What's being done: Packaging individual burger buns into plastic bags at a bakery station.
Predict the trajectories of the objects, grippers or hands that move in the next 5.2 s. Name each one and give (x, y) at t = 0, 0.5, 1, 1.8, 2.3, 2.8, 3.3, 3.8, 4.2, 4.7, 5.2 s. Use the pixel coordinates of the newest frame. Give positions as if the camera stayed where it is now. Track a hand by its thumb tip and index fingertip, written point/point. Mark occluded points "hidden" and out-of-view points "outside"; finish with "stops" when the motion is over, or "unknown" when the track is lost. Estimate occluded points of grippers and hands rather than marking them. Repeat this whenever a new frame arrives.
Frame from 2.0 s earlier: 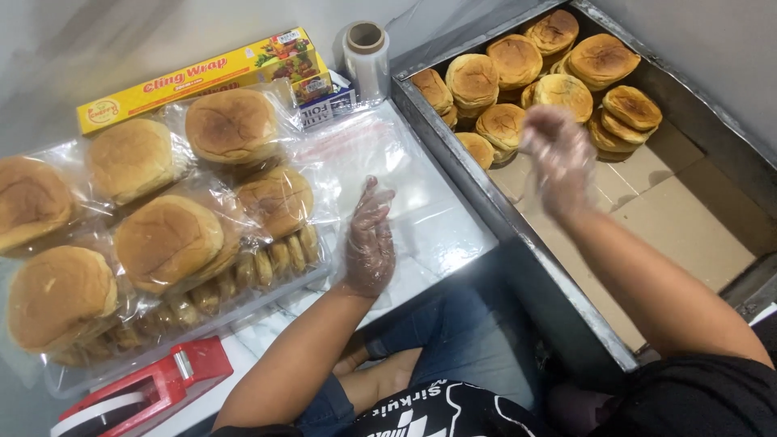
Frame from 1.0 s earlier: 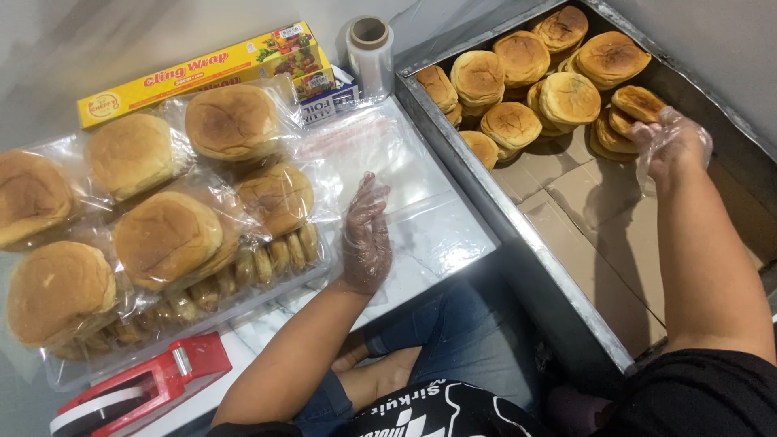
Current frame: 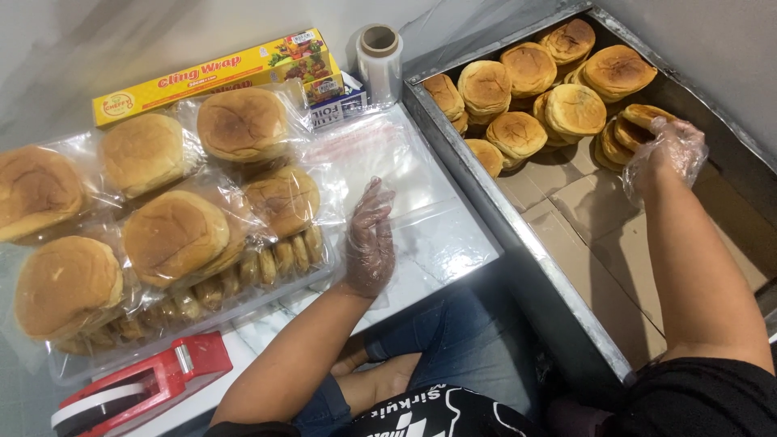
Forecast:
dark-topped burger bun: (649, 118) (662, 123) (658, 123) (440, 264) (438, 224) (421, 217) (408, 223) (422, 211) (421, 216) (418, 234) (423, 216)
clear plastic bag: (432, 235) (432, 238) (429, 235) (420, 229) (435, 232) (427, 226) (418, 227) (426, 215) (428, 220) (427, 236) (431, 221)
left hand: (385, 217)/(388, 210) (384, 218)/(388, 210) (384, 218)/(388, 212) (387, 218)/(396, 209) (431, 242)/(438, 210) (442, 248)/(439, 208) (459, 275)/(468, 238) (413, 218)/(384, 184) (381, 202)/(361, 184) (398, 211)/(396, 198) (390, 207)/(395, 196)
right hand: (657, 122)/(674, 123) (666, 124)/(676, 134) (666, 135)/(693, 134) (477, 259)/(449, 217) (444, 232)/(454, 203) (435, 232)/(446, 215) (437, 238)/(441, 224) (439, 209)/(444, 194) (432, 209)/(438, 188) (437, 215)/(441, 203) (427, 222)/(435, 196)

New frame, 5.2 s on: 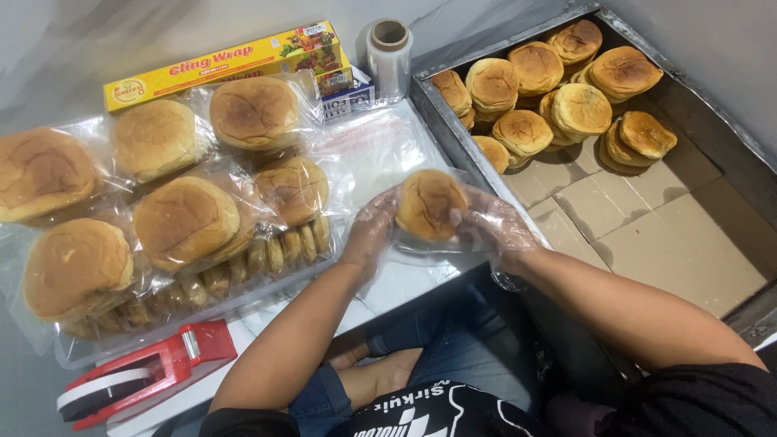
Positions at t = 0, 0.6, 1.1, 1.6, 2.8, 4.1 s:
dark-topped burger bun: (431, 205) (419, 206) (414, 206) (415, 204) (442, 217) (423, 222)
left hand: (397, 198)/(401, 188) (415, 194)/(411, 189) (416, 189)/(400, 184) (406, 192)/(394, 182) (412, 205)/(399, 177) (382, 194)/(380, 212)
right hand: (434, 213)/(441, 188) (447, 213)/(455, 191) (460, 206)/(475, 162) (480, 183)/(491, 159) (475, 181)/(465, 179) (468, 192)/(476, 208)

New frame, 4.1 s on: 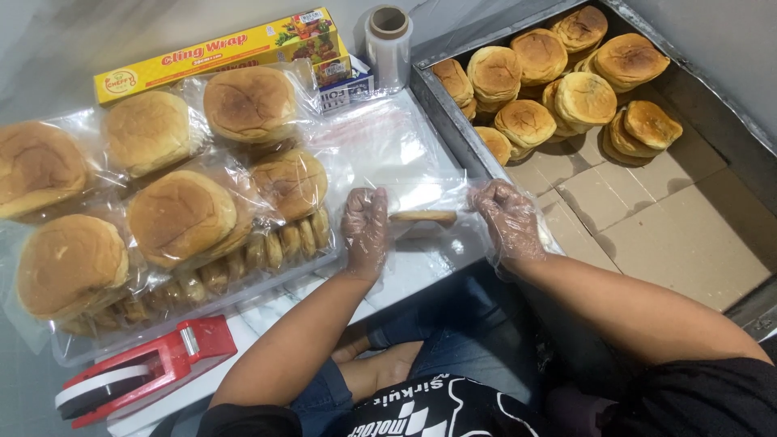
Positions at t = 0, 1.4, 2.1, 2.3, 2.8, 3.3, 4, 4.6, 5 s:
dark-topped burger bun: (422, 217) (431, 226) (419, 231) (423, 222) (432, 224) (424, 211) (428, 206) (431, 196) (431, 194)
clear plastic bag: (427, 209) (431, 226) (422, 233) (425, 228) (438, 227) (433, 210) (431, 204) (433, 195) (433, 194)
left hand: (380, 188)/(379, 207) (388, 203)/(400, 221) (377, 193)/(388, 220) (373, 186)/(390, 208) (433, 200)/(425, 194) (405, 186)/(406, 188) (413, 202)/(410, 199) (414, 198)/(412, 193) (416, 196)/(414, 198)
right hand: (468, 187)/(477, 203) (463, 207)/(459, 206) (433, 243)/(431, 216) (437, 230)/(436, 212) (445, 204)/(460, 174) (471, 181)/(467, 171) (437, 213)/(443, 193) (439, 211)/(445, 201) (448, 207)/(451, 204)

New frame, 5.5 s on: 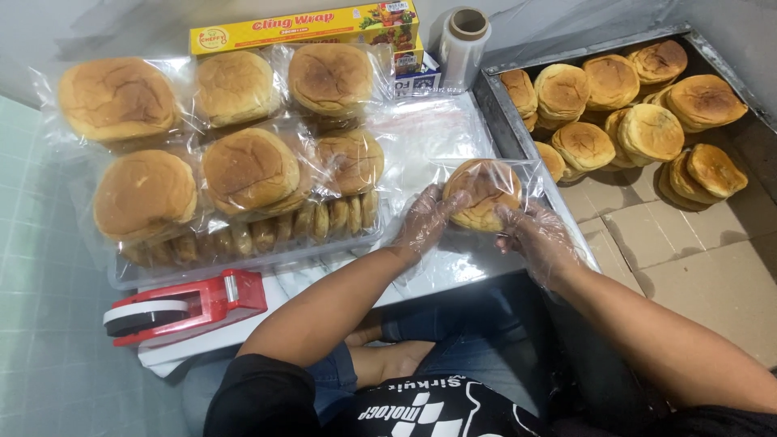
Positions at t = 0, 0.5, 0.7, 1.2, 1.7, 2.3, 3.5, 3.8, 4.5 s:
dark-topped burger bun: (482, 194) (484, 195) (483, 196) (484, 194) (494, 186) (449, 166) (172, 74) (190, 77) (218, 76)
clear plastic bag: (486, 194) (486, 195) (487, 196) (488, 194) (502, 188) (456, 165) (176, 74) (199, 78) (222, 74)
left hand: (472, 192)/(464, 201) (471, 194)/(466, 199) (468, 194)/(463, 197) (471, 192)/(467, 196) (485, 210)/(487, 213) (316, 296)/(301, 270) (131, 87)/(110, 69) (161, 96)/(150, 80) (252, 152)/(215, 167)
right hand: (498, 209)/(498, 210) (498, 207)/(499, 210) (497, 208)/(500, 211) (499, 203)/(499, 207) (518, 198)/(518, 200) (476, 174)/(473, 172) (437, 254)/(423, 236) (435, 242)/(424, 226) (440, 248)/(431, 241)

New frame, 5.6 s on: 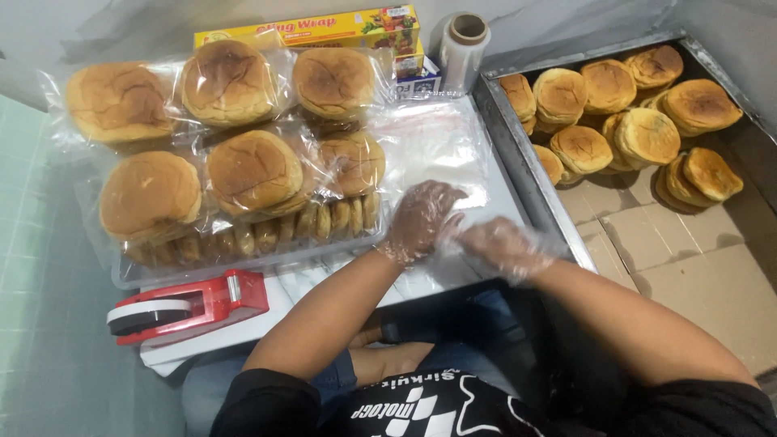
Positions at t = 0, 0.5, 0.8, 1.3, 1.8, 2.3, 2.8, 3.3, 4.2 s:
clear plastic bag: hidden hidden hidden hidden (438, 158) (440, 159) (445, 174) (473, 195) (470, 223)
left hand: (466, 218)/(460, 204) (468, 213)/(444, 179) (430, 180)/(438, 168) (446, 195)/(436, 175) (441, 195)/(434, 182) (438, 194)/(433, 185) (452, 197)/(448, 193) (475, 238)/(466, 200) (448, 204)/(446, 179)
right hand: (465, 232)/(476, 259) (430, 281)/(454, 286) (433, 282)/(450, 283) (439, 283)/(446, 276) (436, 276)/(442, 272) (443, 246)/(442, 249) (485, 182)/(466, 189) (503, 173)/(507, 150) (501, 186)/(498, 176)

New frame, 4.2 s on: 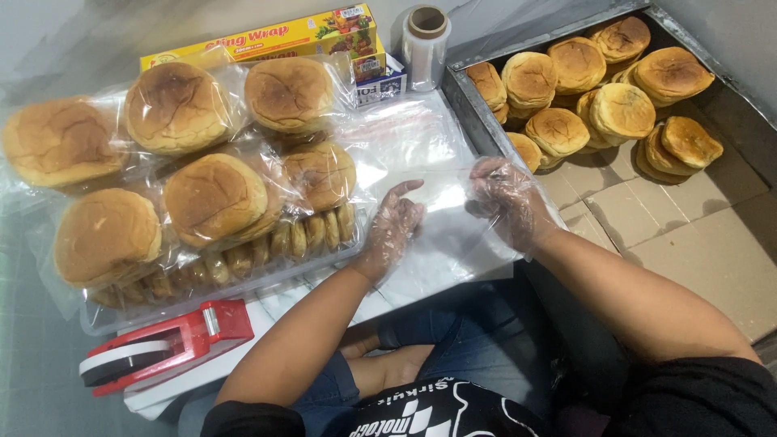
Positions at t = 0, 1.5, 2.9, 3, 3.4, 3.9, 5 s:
clear plastic bag: (447, 223) (450, 237) (440, 255) (440, 256) (451, 245) (458, 249) (462, 250)
left hand: (423, 207)/(419, 181) (422, 206)/(426, 197) (420, 214)/(419, 229) (424, 214)/(426, 233) (412, 205)/(416, 225) (411, 216)/(414, 232) (418, 222)/(419, 235)
right hand: (473, 184)/(469, 173) (471, 176)/(460, 176) (463, 226)/(462, 252) (459, 240)/(446, 252) (482, 173)/(476, 180) (644, 111)/(672, 117) (631, 111)/(658, 103)

